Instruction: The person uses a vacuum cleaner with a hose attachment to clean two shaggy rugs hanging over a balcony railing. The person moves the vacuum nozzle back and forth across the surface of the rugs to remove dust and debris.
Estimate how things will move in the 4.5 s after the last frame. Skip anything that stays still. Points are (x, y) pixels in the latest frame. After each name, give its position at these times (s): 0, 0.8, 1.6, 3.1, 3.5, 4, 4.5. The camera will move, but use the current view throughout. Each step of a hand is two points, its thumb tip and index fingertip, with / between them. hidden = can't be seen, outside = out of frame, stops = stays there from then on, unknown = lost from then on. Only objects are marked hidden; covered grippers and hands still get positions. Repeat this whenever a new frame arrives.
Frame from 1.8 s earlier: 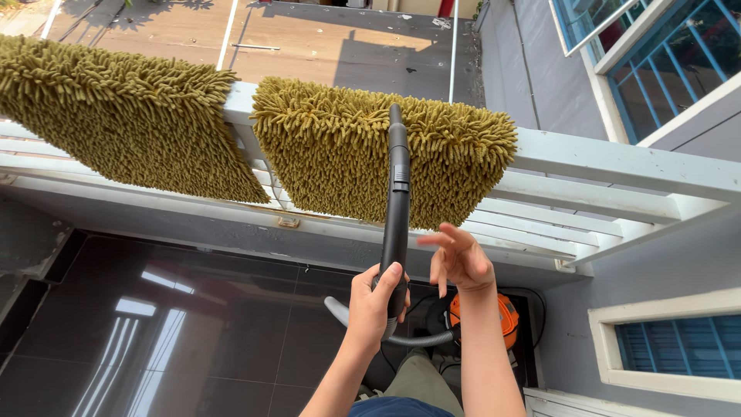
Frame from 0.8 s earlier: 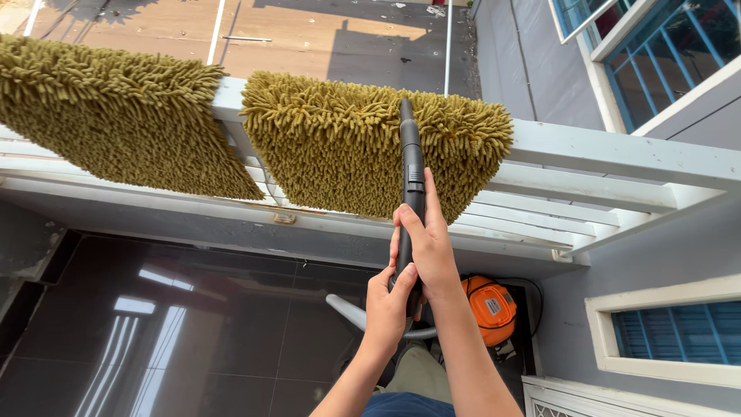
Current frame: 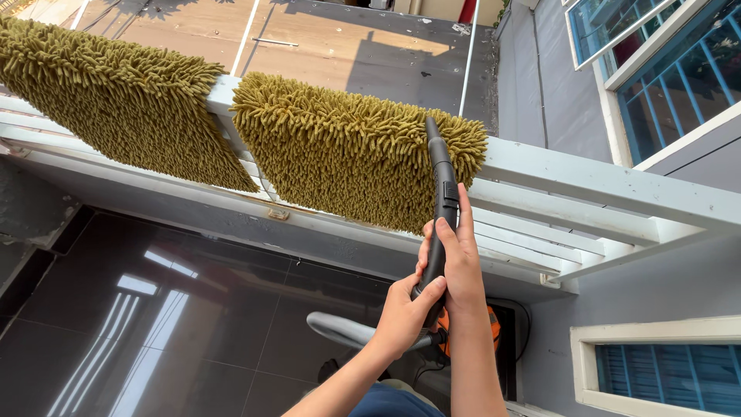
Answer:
black vacuum nozzle wand with grey hose: (447, 211) (438, 219) (354, 221) (438, 241) (394, 221) (276, 206) (243, 221)
left hand: (440, 279)/(443, 291) (437, 294)/(442, 306) (354, 291)/(367, 302) (417, 318)/(417, 336) (383, 298)/(390, 312) (283, 281)/(295, 291) (243, 301)/(254, 309)
right hand: (438, 220)/(461, 184) (430, 236)/(457, 191) (335, 234)/(367, 186) (422, 257)/(463, 220) (377, 239)/(414, 198) (257, 228)/(287, 181) (215, 247)/(249, 203)

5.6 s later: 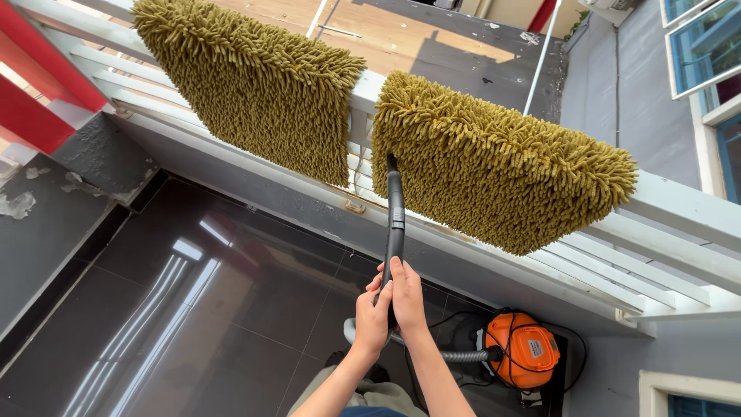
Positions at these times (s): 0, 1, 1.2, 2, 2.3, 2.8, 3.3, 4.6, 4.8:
black vacuum nozzle wand with grey hose: (397, 229) (379, 221) (372, 223) (365, 231) (364, 228) (365, 224) (370, 224) (366, 229) (367, 220)
left hand: (389, 284)/(400, 300) (366, 280)/(379, 291) (361, 277)/(375, 288) (352, 280)/(367, 295) (352, 279)/(364, 298) (353, 276)/(362, 296) (355, 279)/(365, 293) (354, 281)/(358, 301) (353, 278)/(364, 281)
right hand: (397, 259)/(380, 270) (374, 251)/(357, 260) (369, 252)/(352, 262) (362, 252)/(346, 264) (361, 253)/(344, 263) (360, 250)/(345, 262) (365, 254)/(349, 262) (360, 255)/(345, 264) (359, 252)/(344, 259)

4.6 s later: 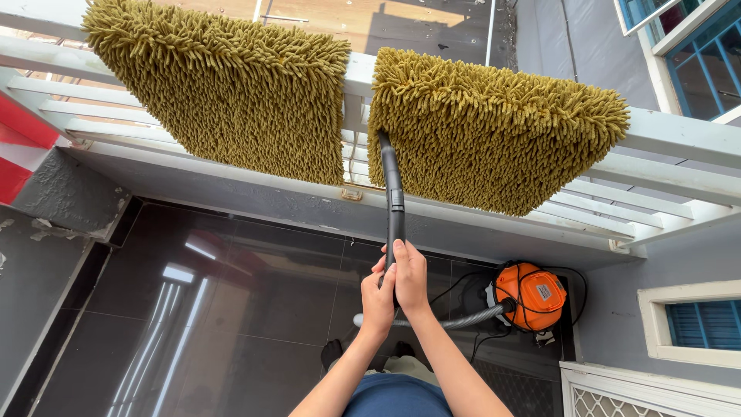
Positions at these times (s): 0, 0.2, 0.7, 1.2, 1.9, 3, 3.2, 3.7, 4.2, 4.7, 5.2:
left hand: (393, 268)/(400, 286) (396, 265)/(405, 266) (391, 268)/(400, 285) (395, 263)/(406, 274) (397, 265)/(403, 259) (396, 266)/(404, 287) (396, 267)/(404, 289) (402, 269)/(409, 275) (403, 270)/(409, 283) (394, 270)/(397, 293) (390, 268)/(395, 282)

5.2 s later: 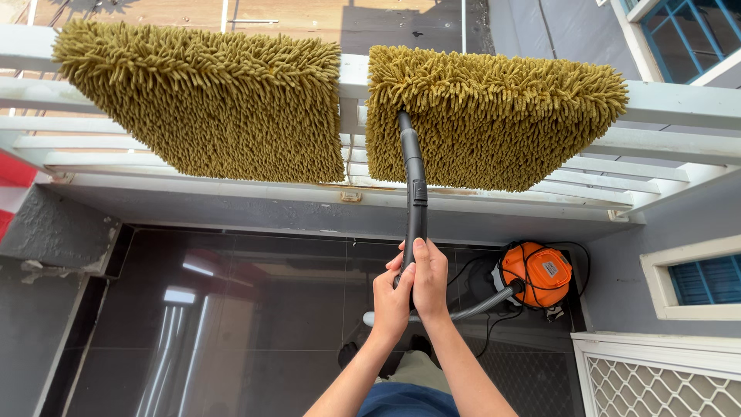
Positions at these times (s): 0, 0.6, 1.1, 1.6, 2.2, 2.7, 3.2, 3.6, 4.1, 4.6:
black vacuum nozzle wand with grey hose: (417, 206) (419, 218) (429, 216) (450, 203) (442, 213) (449, 210) (441, 220) (459, 210) (451, 221) (461, 218)
left hand: (412, 267)/(418, 280) (414, 274)/(423, 292) (429, 265)/(440, 284) (452, 264)/(462, 269) (444, 261)/(458, 278) (453, 265)/(461, 280) (441, 267)/(455, 285) (458, 273)/(464, 277) (451, 271)/(460, 291) (460, 270)/(463, 289)
right hand: (421, 241)/(402, 251) (423, 246)/(406, 258) (436, 242)/(421, 256) (460, 237)/(441, 251) (451, 235)/(435, 251) (459, 238)/(441, 252) (449, 240)/(434, 258) (469, 244)/(448, 256) (460, 245)/(442, 260) (468, 245)/(448, 257)

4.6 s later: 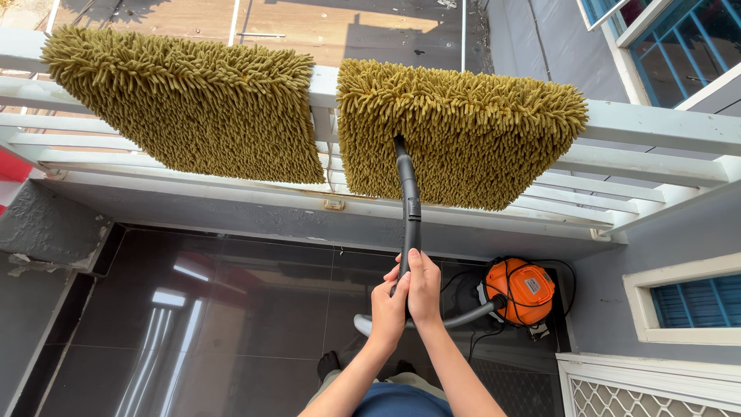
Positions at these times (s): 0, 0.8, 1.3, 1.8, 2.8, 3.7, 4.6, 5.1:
black vacuum nozzle wand with grey hose: (412, 224) (418, 221) (425, 217) (427, 220) (419, 232) (431, 224) (444, 222) (438, 228)
left hand: (408, 275)/(413, 294) (413, 274)/(415, 297) (419, 276)/(423, 286) (420, 279)/(425, 277) (414, 278)/(420, 300) (426, 275)/(429, 298) (436, 276)/(438, 297) (433, 276)/(442, 295)
right hand: (415, 250)/(398, 262) (421, 249)/(403, 261) (428, 251)/(408, 261) (428, 254)/(410, 264) (423, 253)/(407, 267) (435, 250)/(416, 262) (447, 251)/(427, 262) (443, 251)/(425, 264)

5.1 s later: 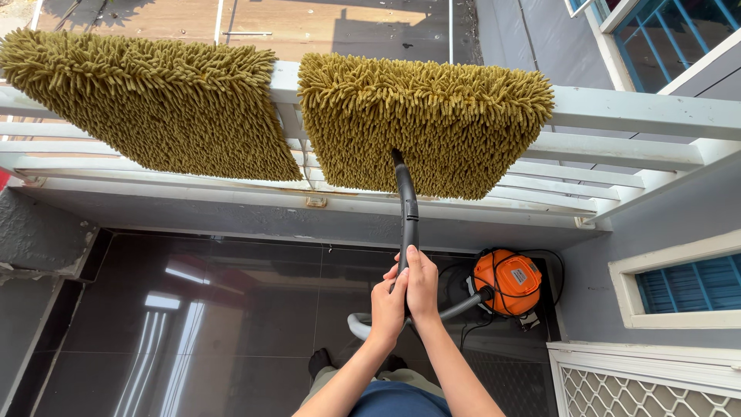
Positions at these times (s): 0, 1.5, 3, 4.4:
black vacuum nozzle wand with grey hose: (410, 224) (432, 224) stops
left hand: (406, 272)/(416, 290) (428, 269)/(435, 294) stops
right hand: (413, 246)/(397, 260) (436, 246)/(419, 259) stops

